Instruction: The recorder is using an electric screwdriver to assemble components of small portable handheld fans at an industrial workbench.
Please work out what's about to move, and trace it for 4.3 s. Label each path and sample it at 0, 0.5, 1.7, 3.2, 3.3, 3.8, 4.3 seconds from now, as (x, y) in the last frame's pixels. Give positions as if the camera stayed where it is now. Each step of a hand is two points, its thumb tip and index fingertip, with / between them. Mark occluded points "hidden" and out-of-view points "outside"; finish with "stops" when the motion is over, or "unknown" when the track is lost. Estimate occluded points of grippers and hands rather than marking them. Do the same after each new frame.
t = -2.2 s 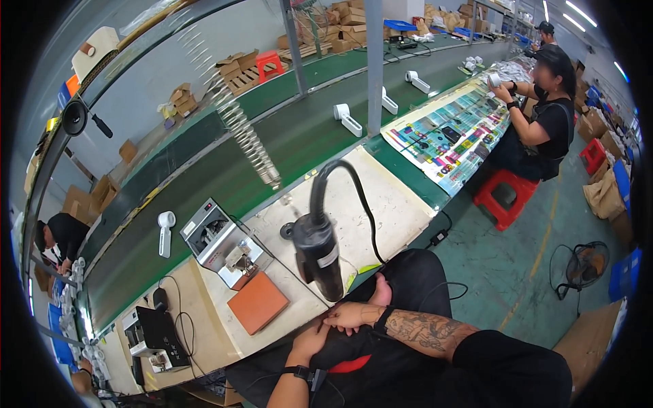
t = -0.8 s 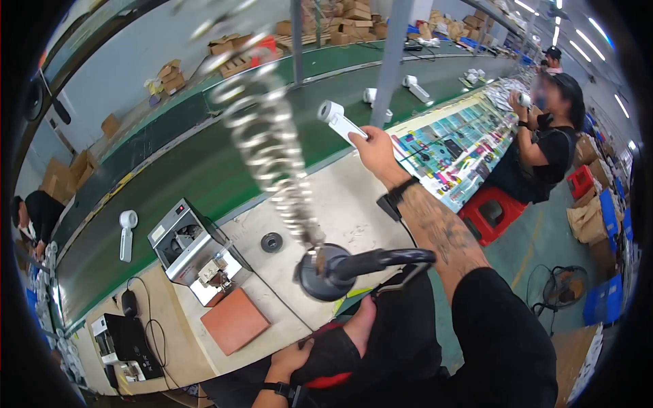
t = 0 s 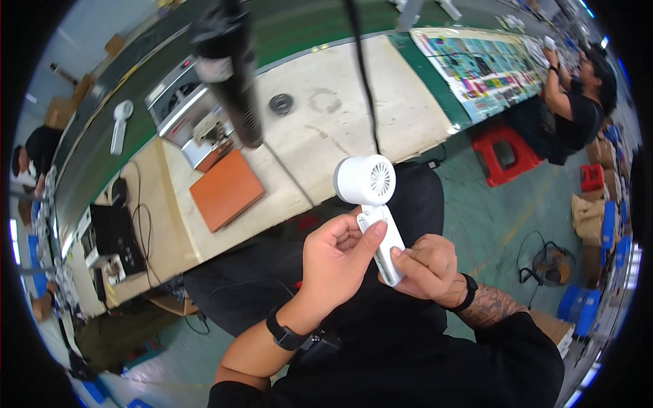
white handheld fan: (374, 212) (293, 232) (233, 164) (221, 170) (221, 169) (225, 175) (227, 171)
black electric screwdriver: (230, 71) (230, 71) (316, 62) (242, 79) (243, 78) (248, 103) (247, 96)
left hand: (382, 230)/(384, 226) (296, 244)/(288, 228) (243, 172)/(233, 163) (251, 177)/(232, 165) stops
right hand: (389, 266)/(399, 255) (331, 218)/(376, 127) (309, 39)/(251, 70) (186, 79)/(192, 100) (188, 74)/(190, 96) (220, 103)/(221, 96) (209, 98)/(215, 103)

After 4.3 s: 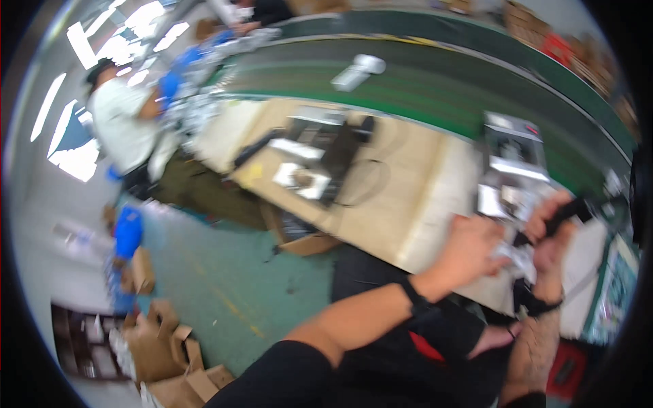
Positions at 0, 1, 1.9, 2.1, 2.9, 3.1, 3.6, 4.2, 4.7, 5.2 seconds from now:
white handheld fan: (516, 257) (506, 250) (494, 255) (493, 252) (489, 256) (507, 250) (514, 253) (500, 251) (498, 253) (501, 261)
black electric screwdriver: (559, 219) (568, 191) (582, 237) (579, 237) (573, 231) (543, 218) (602, 239) (576, 234) (563, 233) (605, 342)
left hand: (506, 265)/(503, 238) (501, 268)/(502, 241) (498, 267)/(503, 253) (497, 264)/(500, 256) (490, 261)/(495, 249) (478, 260)/(483, 246) (502, 268)/(510, 246) (498, 262)/(505, 243) (505, 267)/(510, 245) (492, 254)/(513, 280)
right hand: (576, 228)/(551, 208) (592, 191)/(555, 172) (607, 260)/(565, 218) (602, 261)/(561, 217) (555, 245)/(557, 219) (545, 243)/(551, 200) (601, 249)/(591, 238) (587, 244)/(562, 217) (560, 255)/(552, 225) unknown

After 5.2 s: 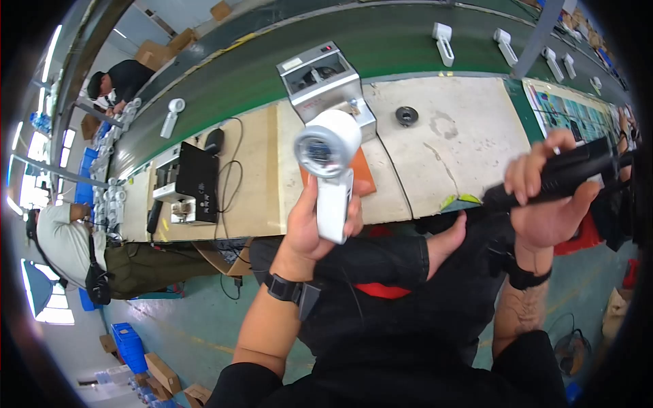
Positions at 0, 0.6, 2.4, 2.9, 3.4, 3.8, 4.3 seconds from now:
white handheld fan: (331, 173) (301, 157) (363, 215) (390, 221) (406, 235) (420, 240) (364, 219)
black electric screwdriver: (556, 175) (543, 209) (533, 214) (526, 231) (539, 263) (556, 293) (569, 225)
left hand: (314, 173)/(364, 182) (293, 161)/(332, 163) (345, 199)/(385, 236) (378, 207)/(421, 223) (389, 211)/(448, 222) (406, 222)/(480, 235) (348, 220)/(401, 215)
right hand: (604, 195)/(546, 138) (560, 221)/(536, 194) (606, 206)/(552, 153) (622, 177)/(604, 193) (607, 273)/(612, 262) (567, 380)/(583, 333) unknown

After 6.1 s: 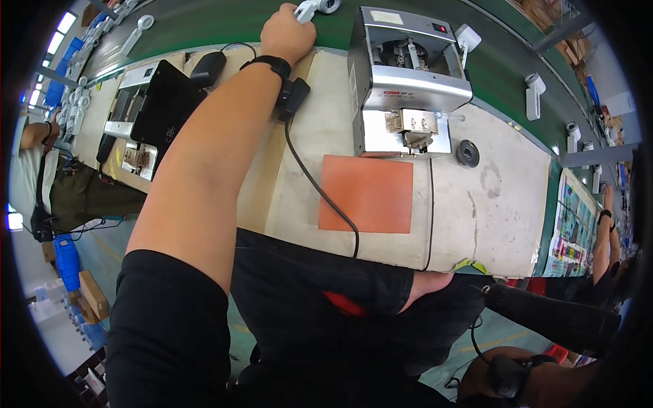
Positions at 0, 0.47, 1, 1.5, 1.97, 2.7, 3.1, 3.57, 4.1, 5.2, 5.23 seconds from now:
white handheld fan: (314, 7) (313, 13) (262, 20) stops
white handheld fan: (466, 43) (466, 43) (466, 43) (419, 11) (373, 9) (459, 187) (459, 207) (479, 235) (449, 209) (443, 192) (441, 191)
black electric screwdriver: (551, 318) (551, 318) (462, 63) (546, 230) (477, 216) (503, 238) (504, 263) (526, 280) (506, 260) (495, 261) (494, 261)
left hand: (308, 27)/(294, 14) (309, 24)/(280, 14) (281, 52)/(270, 32) (506, 64)/(503, 43) (424, 35)/(413, 33) (548, 326)/(557, 304) (506, 366)/(518, 342) (499, 392)/(511, 388) (469, 373)/(486, 351) (471, 344)/(483, 333) (472, 341)/(483, 329)

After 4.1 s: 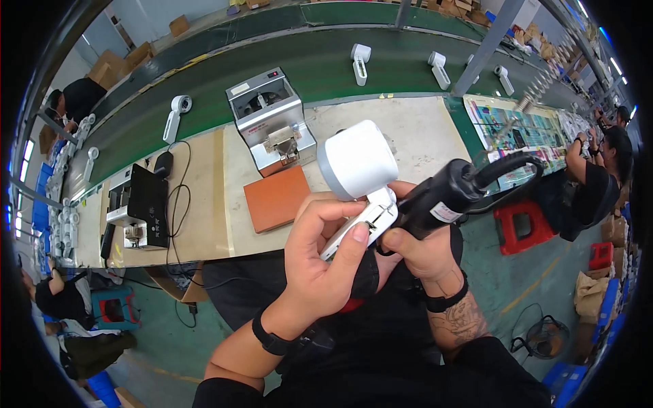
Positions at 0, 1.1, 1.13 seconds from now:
white handheld fan: (365, 196) (353, 184) (352, 184)
left hand: (365, 233)/(362, 210) (353, 216)/(351, 201) (352, 214)/(350, 200)
right hand: (387, 238)/(385, 188) (358, 232)/(375, 174) (359, 228)/(377, 172)

